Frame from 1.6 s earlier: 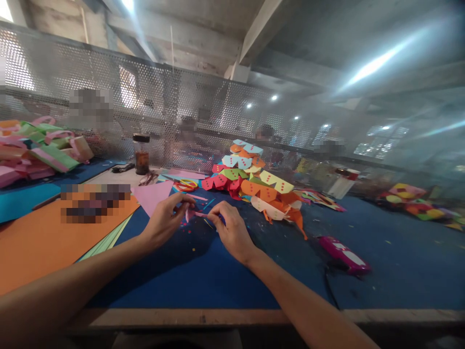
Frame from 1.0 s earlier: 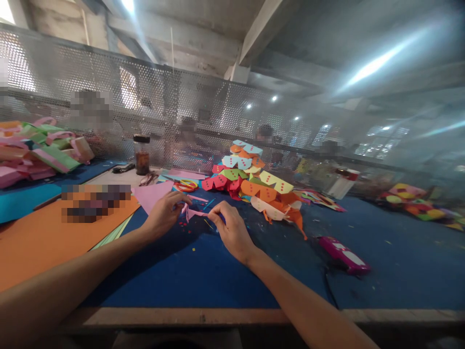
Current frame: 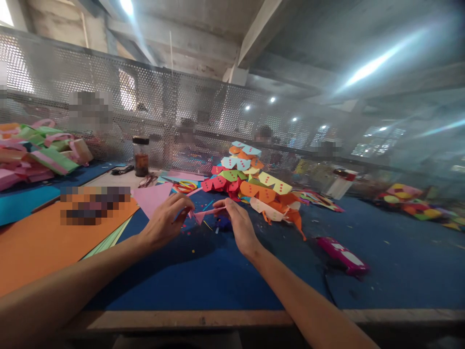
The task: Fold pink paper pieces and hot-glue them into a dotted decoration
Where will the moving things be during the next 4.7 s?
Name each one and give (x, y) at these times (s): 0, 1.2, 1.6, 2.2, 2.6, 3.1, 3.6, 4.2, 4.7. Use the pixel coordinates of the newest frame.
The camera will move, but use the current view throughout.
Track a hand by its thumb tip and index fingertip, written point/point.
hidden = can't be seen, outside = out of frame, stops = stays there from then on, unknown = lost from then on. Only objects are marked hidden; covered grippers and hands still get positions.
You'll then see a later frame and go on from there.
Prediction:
pink dotted paper strip decoration: (199, 215) (219, 259) (217, 259) (206, 282) (209, 280) (206, 279) (206, 280) (195, 288) (195, 289)
left hand: (187, 208)/(195, 211) (201, 239)/(215, 242) (201, 218)/(202, 215) (203, 219)/(203, 220) (202, 219)/(199, 225) (202, 221)/(199, 225) stops
right hand: (226, 197)/(215, 207) (213, 205)/(212, 208) (206, 211)/(205, 216) (206, 213)/(205, 217) (207, 213)/(203, 215) (204, 220)/(203, 220) (204, 223)/(201, 223) (204, 223)/(199, 224) (203, 221)/(203, 223)

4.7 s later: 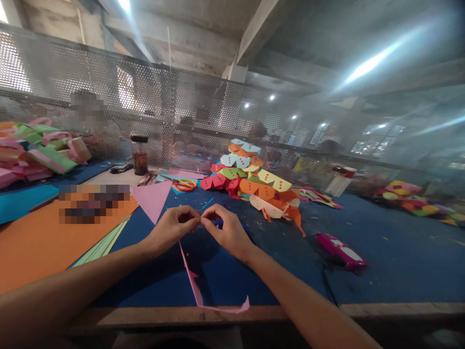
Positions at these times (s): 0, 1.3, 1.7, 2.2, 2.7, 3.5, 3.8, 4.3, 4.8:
pink dotted paper strip decoration: (195, 285) (193, 280) (193, 279) (193, 280) (192, 279) (192, 279) (192, 279) (192, 278) (186, 278)

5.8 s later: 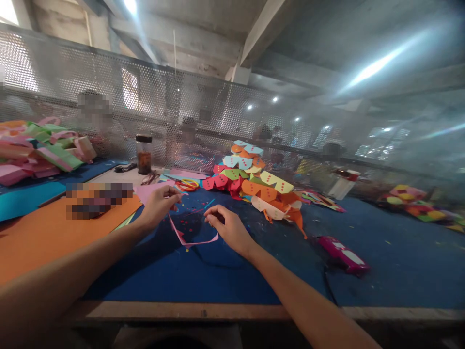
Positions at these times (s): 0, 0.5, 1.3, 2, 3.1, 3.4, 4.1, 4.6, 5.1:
pink dotted paper strip decoration: (181, 237) (178, 228) (182, 219) (181, 221) (186, 221) (189, 216) (193, 212) stops
left hand: (184, 194)/(180, 196) (177, 193)/(174, 190) (177, 193)/(175, 191) (179, 194)/(175, 191) (188, 204)/(186, 203) (184, 197)/(184, 196) (180, 204)/(179, 207) (178, 204)/(177, 209) (178, 203)/(178, 206)
right hand: (208, 216)/(205, 217) (197, 240)/(194, 234) (219, 211)/(207, 203) (191, 230)/(195, 226) (205, 219)/(202, 221) (210, 215)/(206, 216) (215, 211)/(210, 211) stops

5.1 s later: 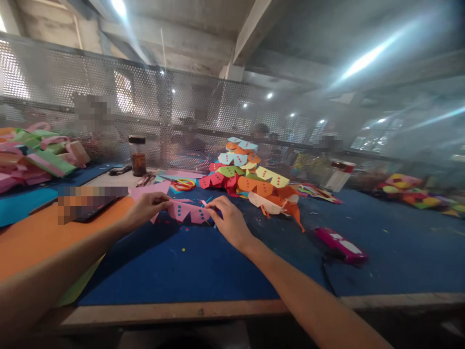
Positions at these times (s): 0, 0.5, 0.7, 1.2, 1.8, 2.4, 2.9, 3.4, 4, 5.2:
pink dotted paper strip decoration: (189, 210) (194, 205) (217, 180) (278, 158) hidden hidden hidden hidden hidden hidden
plain pink paper sheet: (148, 189) (148, 189) (148, 189) (148, 189) (148, 189) (148, 189) (146, 193) (145, 195) (145, 192) (150, 175)
left hand: (173, 203)/(174, 205) (172, 203)/(173, 200) (173, 204)/(173, 202) (173, 205)/(174, 202) (173, 205)/(173, 202) (153, 197)/(155, 189) (158, 214)/(157, 197) (156, 211)/(158, 198) (155, 200)/(153, 197) (138, 169)/(139, 171)
right hand: (209, 210)/(206, 209) (216, 202)/(214, 206) (238, 178)/(236, 181) (289, 158)/(294, 155) (278, 159)/(282, 156) (215, 210)/(208, 211) (210, 222)/(204, 224) (210, 223)/(204, 225) (211, 222)/(205, 224) (218, 210)/(213, 211)

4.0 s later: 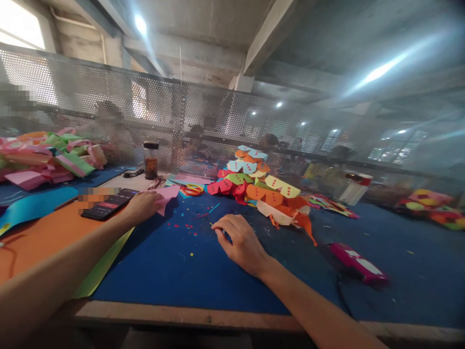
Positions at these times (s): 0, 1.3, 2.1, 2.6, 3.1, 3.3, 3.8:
plain pink paper sheet: (163, 196) (169, 181) hidden hidden hidden (159, 179) (157, 180)
left hand: (165, 204)/(163, 200) (152, 173)/(153, 175) unknown
right hand: (219, 229)/(213, 231) (227, 218)/(221, 218) (214, 230)/(197, 225) (214, 233)/(197, 228) (198, 217)/(186, 213) (194, 216)/(182, 213) (194, 214)/(182, 213)

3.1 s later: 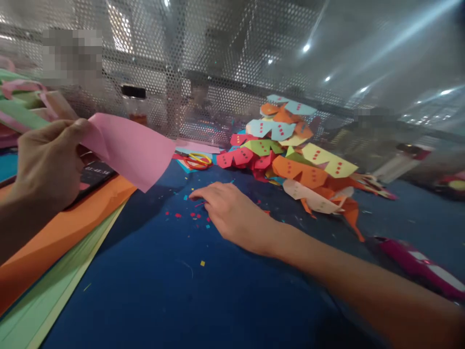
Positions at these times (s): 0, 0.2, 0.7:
right hand: (209, 206)/(191, 201) (203, 203)/(184, 197) (202, 198)/(185, 196)

